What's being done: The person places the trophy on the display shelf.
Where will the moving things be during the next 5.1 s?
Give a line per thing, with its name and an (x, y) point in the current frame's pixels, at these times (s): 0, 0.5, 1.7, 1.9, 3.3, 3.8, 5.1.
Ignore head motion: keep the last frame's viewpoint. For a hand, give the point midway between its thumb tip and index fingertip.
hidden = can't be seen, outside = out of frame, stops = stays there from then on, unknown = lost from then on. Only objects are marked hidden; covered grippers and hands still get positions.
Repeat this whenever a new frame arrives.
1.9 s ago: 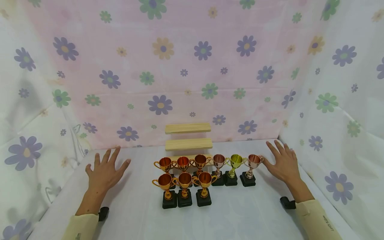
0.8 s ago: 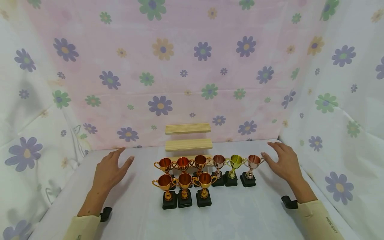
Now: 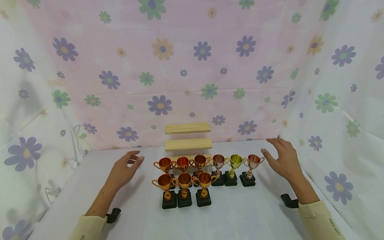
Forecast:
rose-gold trophy with black base: (251, 169) (251, 169) (251, 169) (251, 169) (253, 168) (255, 165) (249, 151)
left hand: (138, 154) (145, 155) (158, 161) (161, 162) stops
right hand: (260, 145) (257, 145) (245, 158) (244, 161) (247, 159) (249, 156) (242, 143)

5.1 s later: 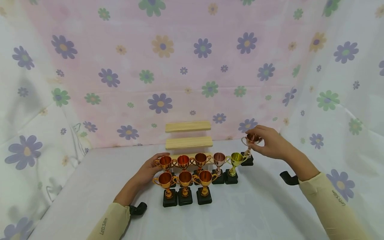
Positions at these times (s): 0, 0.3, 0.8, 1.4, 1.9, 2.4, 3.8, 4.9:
rose-gold trophy with black base: (250, 149) (246, 144) (239, 136) (233, 126) (225, 118) (214, 113) (189, 111) (172, 113)
right hand: (243, 141) (240, 136) (232, 127) (226, 117) (218, 108) (207, 103) (182, 99) (165, 101)

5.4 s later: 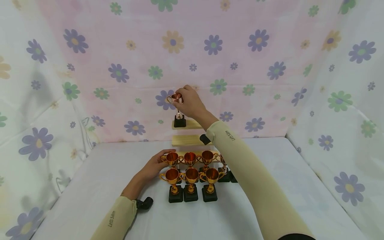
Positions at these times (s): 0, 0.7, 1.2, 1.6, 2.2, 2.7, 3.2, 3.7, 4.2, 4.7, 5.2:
right hand: (170, 100) (171, 100) (172, 97) (179, 96) (189, 100) (199, 110) (210, 126) (220, 138) (228, 147) (233, 154) (236, 158)

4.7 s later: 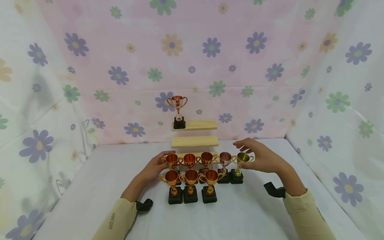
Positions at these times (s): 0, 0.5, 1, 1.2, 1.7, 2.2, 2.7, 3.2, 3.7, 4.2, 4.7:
yellow-gold trophy with black base: (239, 168) (239, 168) (240, 168) (241, 168) (243, 165) (245, 160) (245, 152) (242, 145) (237, 138) (232, 130) (224, 123)
right hand: (232, 155) (235, 160) (236, 160) (236, 159) (238, 156) (240, 151) (240, 144) (239, 136) (233, 129) (228, 121) (219, 114)

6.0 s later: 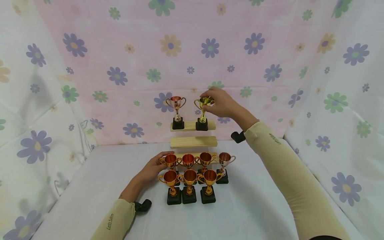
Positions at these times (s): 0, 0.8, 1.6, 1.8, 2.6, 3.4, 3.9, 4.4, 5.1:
yellow-gold trophy with black base: (203, 113) (195, 112) stops
right hand: (197, 103) (188, 101) (185, 100) (185, 100) (188, 98) (206, 103) (217, 121) (223, 139) (221, 152)

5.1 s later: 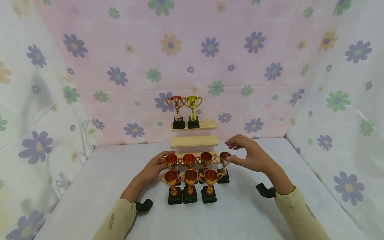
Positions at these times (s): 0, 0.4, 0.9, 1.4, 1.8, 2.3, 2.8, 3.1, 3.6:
rose-gold trophy with black base: (224, 167) (224, 167) (224, 167) (224, 167) (226, 165) (227, 161) (228, 159) (229, 155) (228, 148)
right hand: (222, 152) (219, 159) (217, 159) (217, 159) (219, 157) (221, 153) (223, 148) (224, 146) (223, 138)

